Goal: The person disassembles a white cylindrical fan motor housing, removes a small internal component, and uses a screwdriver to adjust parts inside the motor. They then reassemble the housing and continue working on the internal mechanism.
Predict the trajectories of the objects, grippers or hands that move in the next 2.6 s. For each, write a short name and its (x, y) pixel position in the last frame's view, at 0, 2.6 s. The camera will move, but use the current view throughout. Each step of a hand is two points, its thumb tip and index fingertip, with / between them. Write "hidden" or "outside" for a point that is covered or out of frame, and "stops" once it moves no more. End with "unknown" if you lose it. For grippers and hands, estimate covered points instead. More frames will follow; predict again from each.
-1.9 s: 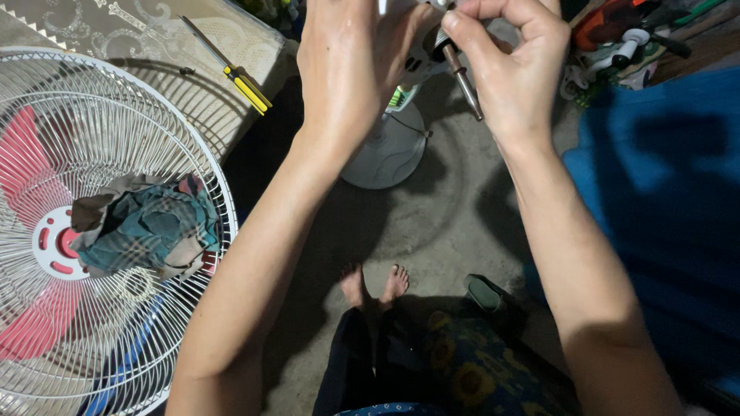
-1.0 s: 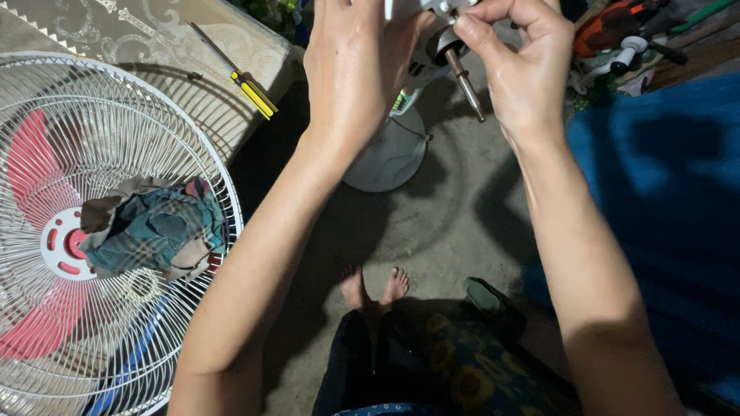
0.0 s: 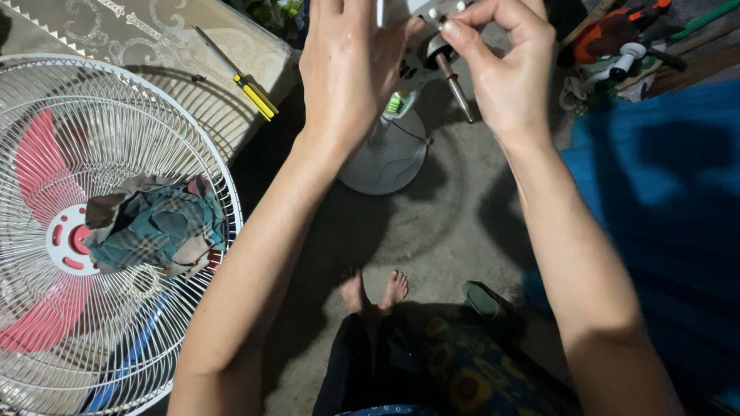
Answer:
white fan motor housing: (419, 25) (428, 69)
left hand: (414, 25)/outside (386, 59)/(369, 50)
right hand: (449, 30)/(463, 30) (557, 24)/(563, 58)

